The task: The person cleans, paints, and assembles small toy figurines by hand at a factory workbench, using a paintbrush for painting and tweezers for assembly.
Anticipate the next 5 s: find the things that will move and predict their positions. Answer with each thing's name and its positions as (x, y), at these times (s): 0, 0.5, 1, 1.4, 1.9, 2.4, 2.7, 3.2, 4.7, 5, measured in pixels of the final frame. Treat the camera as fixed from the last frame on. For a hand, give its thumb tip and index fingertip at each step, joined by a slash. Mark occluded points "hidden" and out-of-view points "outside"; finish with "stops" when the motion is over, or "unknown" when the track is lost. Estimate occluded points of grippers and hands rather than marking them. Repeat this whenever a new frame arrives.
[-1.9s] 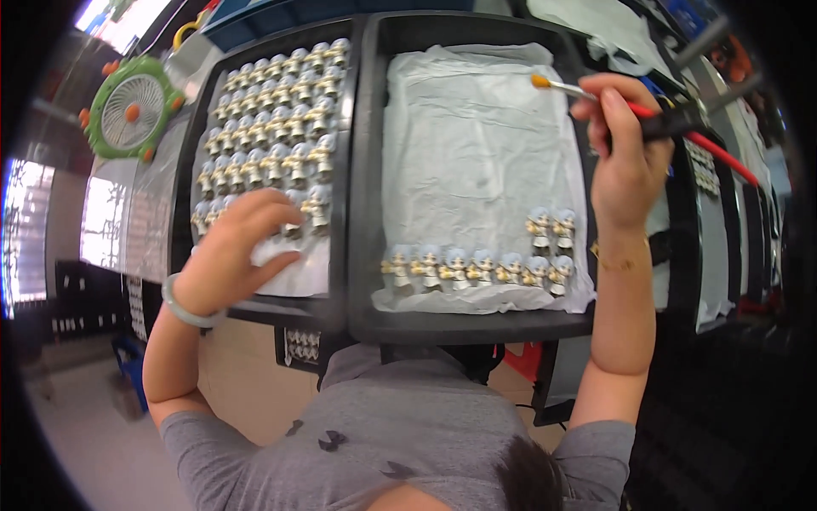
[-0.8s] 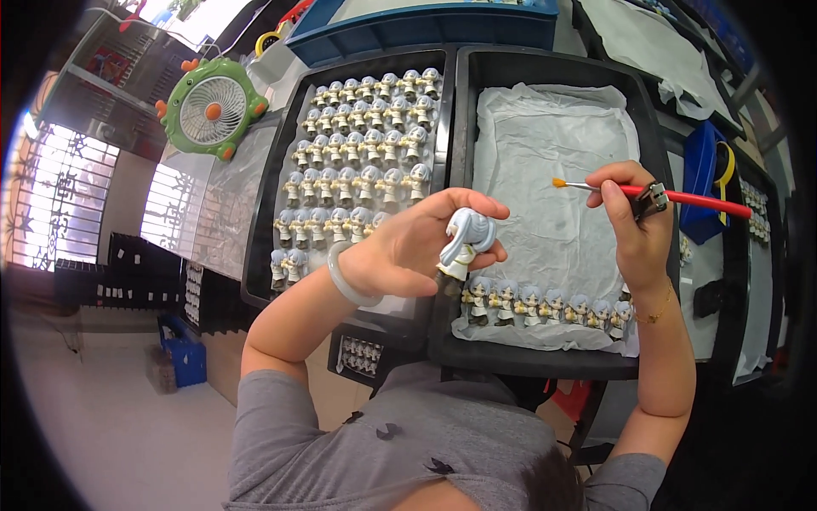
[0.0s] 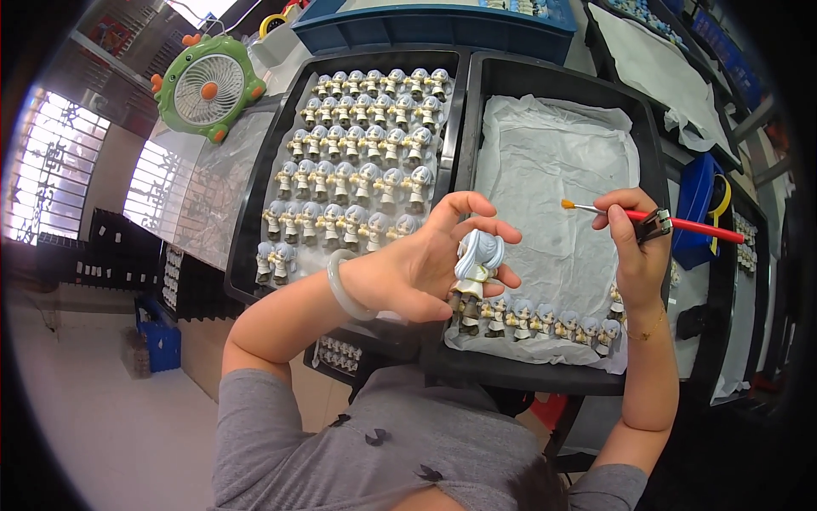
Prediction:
red-handled paintbrush: (655, 220) (652, 222) (645, 226) (641, 226) (613, 269) (654, 228) (659, 220) (721, 213) (650, 220) (650, 222)
black craft knife: (652, 227) (647, 231) (640, 237) (638, 239) (623, 298) (673, 243) (676, 229) (728, 210) (653, 227) (652, 230)
blue-haired toy figurine: (475, 268) (478, 271) (475, 274) (474, 272) (475, 256) (302, 269) (305, 267) hidden (299, 268) (299, 268)
blue-haired toy figurine: (617, 300) (617, 300) (617, 300) (617, 300) (617, 300) (617, 300) (617, 300) (617, 300) (483, 261) (486, 271)
left hand: (447, 317)/(495, 204) (470, 325)/(493, 228) (488, 316)/(500, 240) (489, 313)/(487, 241) (494, 299)/(486, 218) (306, 293)/(308, 241) (297, 292)/(305, 245) (504, 292)/(527, 273) (480, 317)/(508, 219) (481, 313)/(514, 233)
right hand: (613, 208)/(601, 209) (609, 210)/(597, 209) (601, 219)/(590, 217) (598, 221)/(587, 220) (579, 262)/(566, 254) (629, 217)/(611, 208) (631, 210)/(613, 203) (692, 187)/(677, 179) (610, 211)/(596, 210) (611, 213)/(596, 212)

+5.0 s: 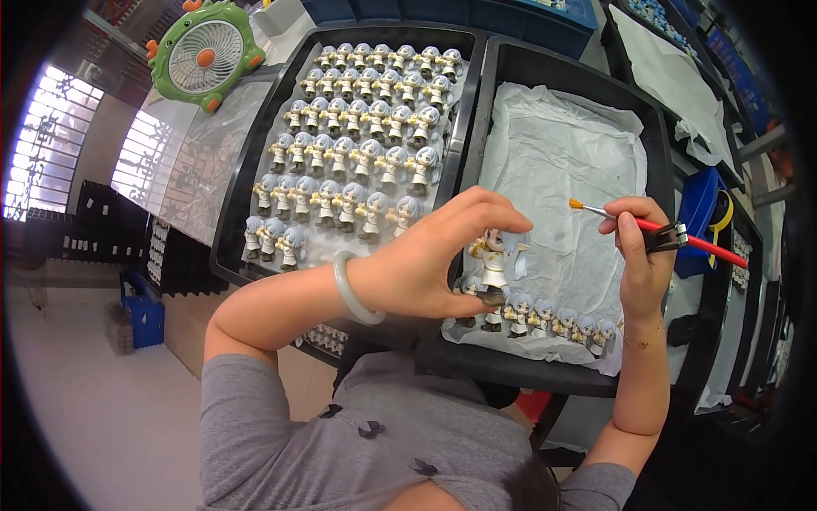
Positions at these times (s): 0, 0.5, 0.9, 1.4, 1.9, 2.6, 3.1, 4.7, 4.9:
red-handled paintbrush: (663, 231) (653, 232) (647, 240) (634, 288) (663, 240) (683, 200) (684, 217) (675, 296) (671, 280)
black craft knife: (664, 239) (658, 245) (653, 253) (646, 324) (669, 257) (678, 190) (673, 213) (668, 335) (673, 318)
blue-haired toy figurine: (494, 263) (483, 278) (485, 279) (489, 248) hidden hidden hidden (309, 256) (309, 256)
blue-haired toy figurine: (543, 318) (543, 318) (543, 318) (543, 318) (543, 318) (539, 292) (534, 260) (513, 259) (508, 271)
left hand: (486, 308)/(529, 227) (488, 314)/(484, 248) (494, 317)/(477, 256) (483, 285)/(469, 228) (308, 279)/(327, 233) (541, 313)/(543, 295) (533, 256)/(551, 214) (497, 304)/(534, 215) (497, 308)/(525, 231)
right hand: (625, 217)/(610, 213) (616, 222)/(601, 220) (609, 233)/(595, 229) (598, 277)/(586, 268) (630, 227)/(615, 223) (648, 183)/(633, 172) (642, 198)/(628, 194) (620, 279)/(614, 268) (628, 264)/(617, 256)

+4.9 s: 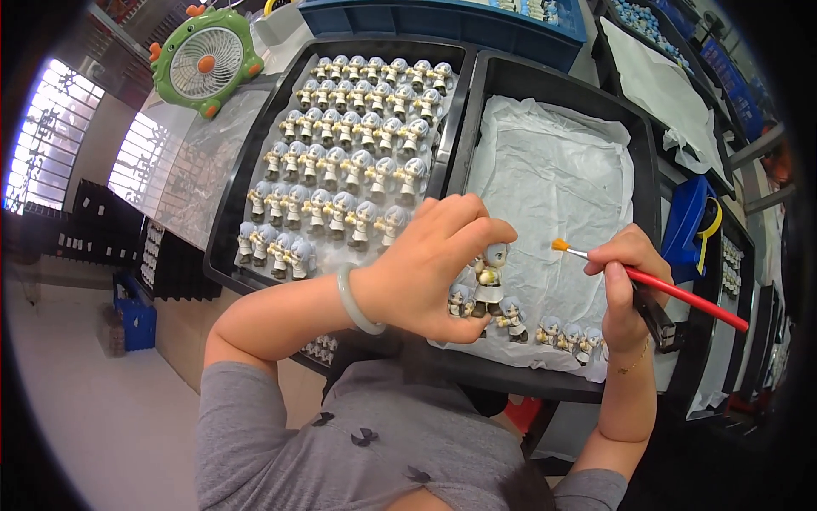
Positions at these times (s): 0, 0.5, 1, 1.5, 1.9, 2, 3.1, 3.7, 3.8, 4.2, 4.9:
red-handled paintbrush: (652, 282) (644, 284) (655, 243) (653, 244) (649, 248) (648, 249) (658, 236) (652, 244) stops
black craft knife: (655, 319) (652, 322) (658, 259) (655, 264) (651, 266) (650, 267) (649, 241) (647, 261) stops
blue-haired toy figurine: (489, 277) (486, 282) (382, 163) (319, 267) (324, 261) stops
blue-haired toy figurine: (513, 318) (513, 318) (513, 318) (513, 318) (513, 318) (513, 318) (503, 268) (489, 273) (490, 276) (489, 277) (487, 297)
left hand: (479, 313)/(505, 238) (482, 320)/(493, 249) (399, 221)/(401, 144) (311, 287)/(333, 248) (299, 274)/(305, 242) (302, 274)/(307, 246) (508, 259)/(528, 234) (453, 329)/(521, 226) (453, 330)/(523, 230) (458, 326)/(512, 229) (466, 334)/(493, 261)
right hand: (608, 268)/(596, 260) (602, 272)/(589, 264) (616, 240)/(603, 236) (615, 235)/(601, 229) (612, 238)/(598, 232) (612, 239)/(598, 233) (609, 224)/(598, 226) (608, 233)/(594, 230) stops

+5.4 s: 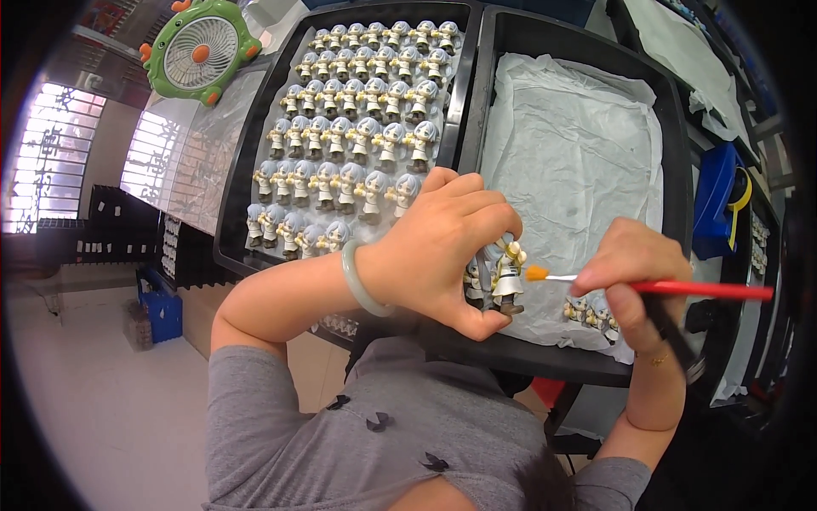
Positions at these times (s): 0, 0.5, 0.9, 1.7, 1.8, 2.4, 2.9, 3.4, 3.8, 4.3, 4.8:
red-handled paintbrush: (652, 286) (646, 244) (659, 222) (678, 181) (677, 179) (688, 216) (685, 220) (681, 224) (630, 275) (577, 190) (563, 180)
black craft knife: (673, 336) (611, 287) (676, 253) (666, 196) (664, 195) (680, 241) (680, 246) (676, 255) (646, 321) (562, 190) (559, 213)
blue-haired toy figurine: (508, 275) (510, 264) (364, 204) (364, 235) stops
blue-haired toy figurine: (505, 290) (505, 290) (505, 290) (508, 270) (508, 267) (510, 241) (511, 249) (499, 252) (499, 250) (380, 242) (378, 275)
left hand: (495, 321)/(516, 237) (491, 299)/(516, 220) (361, 239)/(374, 164) (502, 288)/(514, 278) (508, 289)/(520, 282) (490, 308)/(549, 182) (489, 297)/(530, 198) (487, 288)/(513, 211) (488, 286)/(507, 210) (372, 260)/(395, 203) (367, 359)/(378, 322)
right hand: (602, 288)/(588, 275) (590, 255)/(590, 257) (633, 221)/(622, 224) (628, 186)/(615, 191) (627, 185)/(614, 192) (629, 215)/(622, 214) (632, 216)/(619, 217) (630, 222)/(616, 222) (578, 265)/(566, 259) (565, 206)/(572, 210) (583, 197)/(585, 170)

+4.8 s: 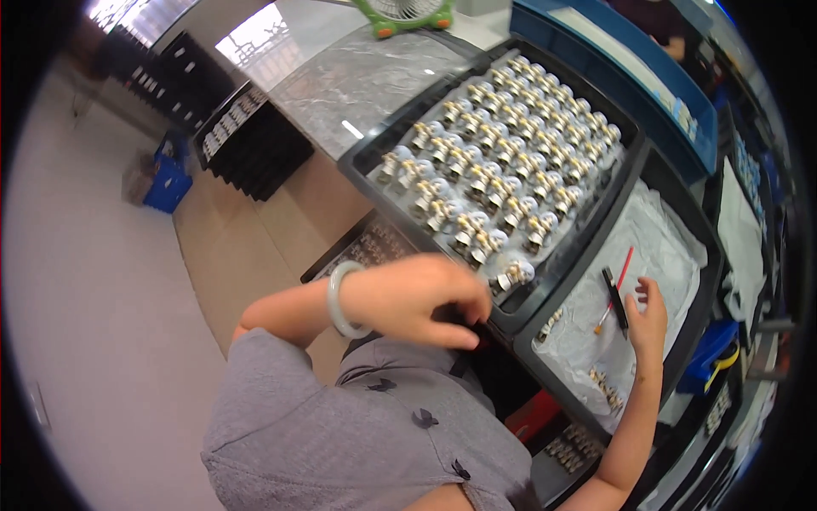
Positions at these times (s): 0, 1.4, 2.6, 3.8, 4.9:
black tray full of figurines: (498, 172) (274, 98) (279, 33) stops
green cartoon desk fan: (406, 8) (406, 8) outside (413, 2) outside
left hand: (461, 341)/(483, 313) (194, 169)/(205, 159) outside (427, 50)/(407, 51) (453, 45)/(438, 38)
right hand: (633, 299)/(642, 282) (389, 124)/(393, 90) (389, 177)/(392, 144) (525, 12)/(510, 22) (463, 21)/(481, 8)

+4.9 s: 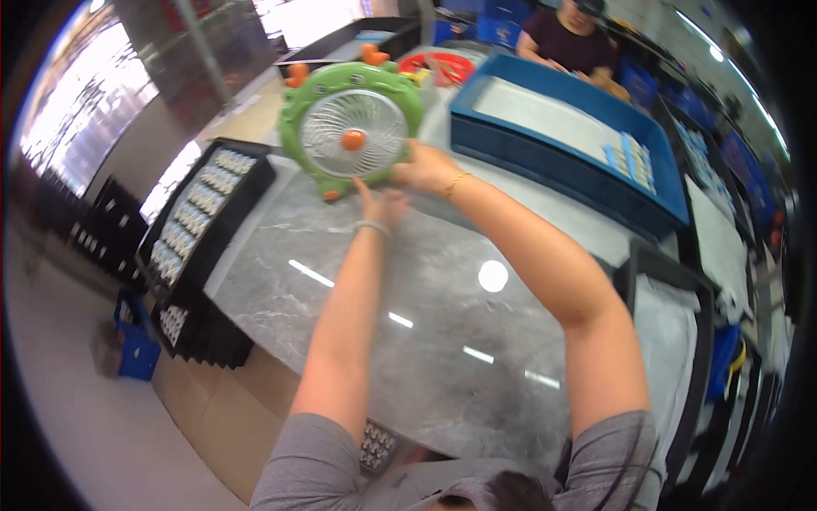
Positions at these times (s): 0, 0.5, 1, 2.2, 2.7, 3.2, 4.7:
red-handled paintbrush: (628, 379) (628, 379) (628, 379) (607, 393) (712, 401) (713, 449) (673, 491)
blue-haired toy figurine: hidden (597, 473) (597, 473) (619, 453) (661, 453) (646, 462) hidden
black tray lined with white paper: (664, 358) (664, 358) (637, 395) (619, 396) stops
green cartoon desk fan: (352, 132) (341, 137) (373, 153) stops
left hand: (383, 191)/(363, 183) (395, 198)/(383, 179) (548, 506)/(559, 490) (605, 434)/(617, 427) (628, 463)/(648, 412) (617, 472)/(642, 436) (592, 297)/(603, 275)
right hand: (392, 174)/(406, 143) outside (698, 478)/(702, 470) (596, 412)/(600, 407) (682, 416)/(679, 415) (686, 438)/(681, 433) (646, 470)/(649, 467)

